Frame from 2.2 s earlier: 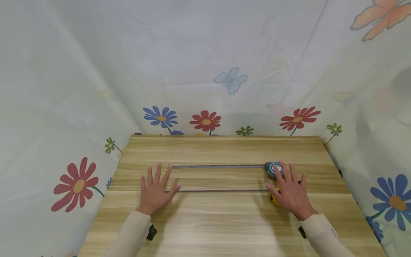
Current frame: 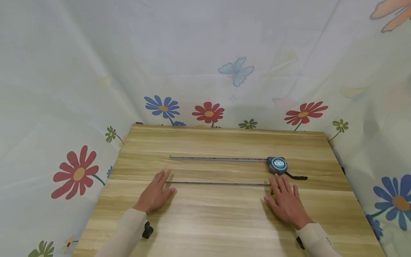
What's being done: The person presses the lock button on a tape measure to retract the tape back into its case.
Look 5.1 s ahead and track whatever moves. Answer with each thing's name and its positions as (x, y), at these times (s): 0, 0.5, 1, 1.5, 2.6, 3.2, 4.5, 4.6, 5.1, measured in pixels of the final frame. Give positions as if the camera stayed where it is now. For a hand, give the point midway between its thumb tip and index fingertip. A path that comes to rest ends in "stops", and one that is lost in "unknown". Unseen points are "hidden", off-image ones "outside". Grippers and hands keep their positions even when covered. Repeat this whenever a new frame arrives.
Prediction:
yellow tape measure: (274, 191) (275, 191) (276, 190) (277, 190) (285, 183) (289, 179) (285, 175) stops
left hand: (169, 177) (163, 177) (163, 178) (162, 178) (158, 174) (155, 169) (146, 163) stops
right hand: (262, 185) (265, 186) (266, 186) (266, 187) (272, 180) (273, 175) (269, 173) (269, 173) (270, 178)

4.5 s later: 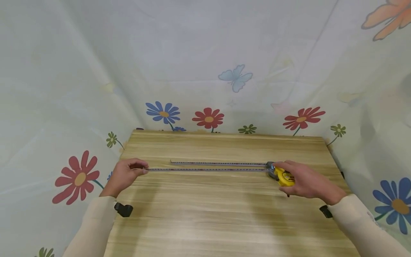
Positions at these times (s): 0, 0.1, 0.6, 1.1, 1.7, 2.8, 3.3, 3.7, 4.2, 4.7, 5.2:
yellow tape measure: (285, 177) (286, 178) (286, 175) (286, 173) (285, 173) (285, 170) (286, 169) (285, 168) (284, 167) stops
left hand: (146, 167) (146, 167) (145, 166) (143, 166) (143, 165) (141, 163) (140, 161) (141, 161) (142, 160) (143, 158) (144, 157)
right hand: (270, 177) (270, 177) (270, 181) (271, 181) (272, 182) (271, 169) (271, 168) (271, 167) stops

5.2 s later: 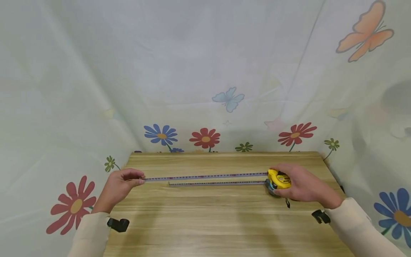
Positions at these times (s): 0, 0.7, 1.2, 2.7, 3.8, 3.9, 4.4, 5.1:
yellow tape measure: (279, 179) (280, 178) (278, 177) (274, 174) (274, 174) (274, 174) (272, 174) (270, 173)
left hand: (142, 176) (143, 174) (143, 172) (147, 171) (151, 170) stops
right hand: (265, 180) (265, 178) (264, 177) (260, 175) (260, 176) (260, 176) (258, 175) (255, 175)

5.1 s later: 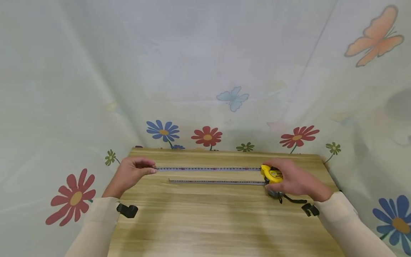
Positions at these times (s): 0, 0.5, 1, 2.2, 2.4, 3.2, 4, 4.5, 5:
yellow tape measure: (272, 174) (273, 175) (272, 175) (268, 174) (268, 173) (266, 174) (264, 173) stops
left hand: (153, 167) (156, 167) (155, 168) (159, 167) (159, 166) (162, 167) stops
right hand: (258, 175) (259, 176) (257, 176) (254, 176) (254, 175) (252, 176) (250, 175) stops

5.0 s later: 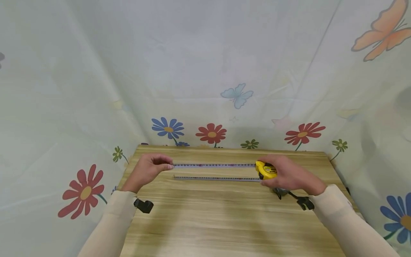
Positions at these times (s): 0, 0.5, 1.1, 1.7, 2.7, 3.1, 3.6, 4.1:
yellow tape measure: (266, 170) (265, 170) (264, 170) (262, 169) (259, 168) stops
right hand: (253, 171) (252, 171) (251, 171) (249, 172) (247, 170) (245, 170) stops

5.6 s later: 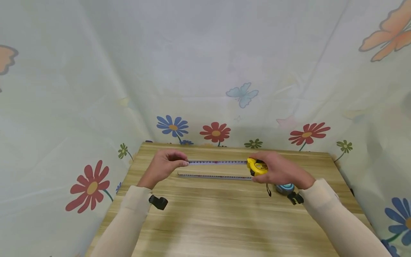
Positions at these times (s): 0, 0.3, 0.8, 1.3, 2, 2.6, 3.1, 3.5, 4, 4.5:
yellow tape measure: (258, 167) (257, 167) (257, 167) (256, 168) (254, 168) (252, 168) (251, 167) (250, 167) (248, 168) (247, 167)
left hand: (185, 161) (186, 161) (187, 162) (187, 162) (190, 163) (190, 164) (191, 164) (192, 163) stops
right hand: (244, 169) (244, 168) (243, 169) (242, 170) (241, 170) (239, 172) (238, 171) (237, 172) stops

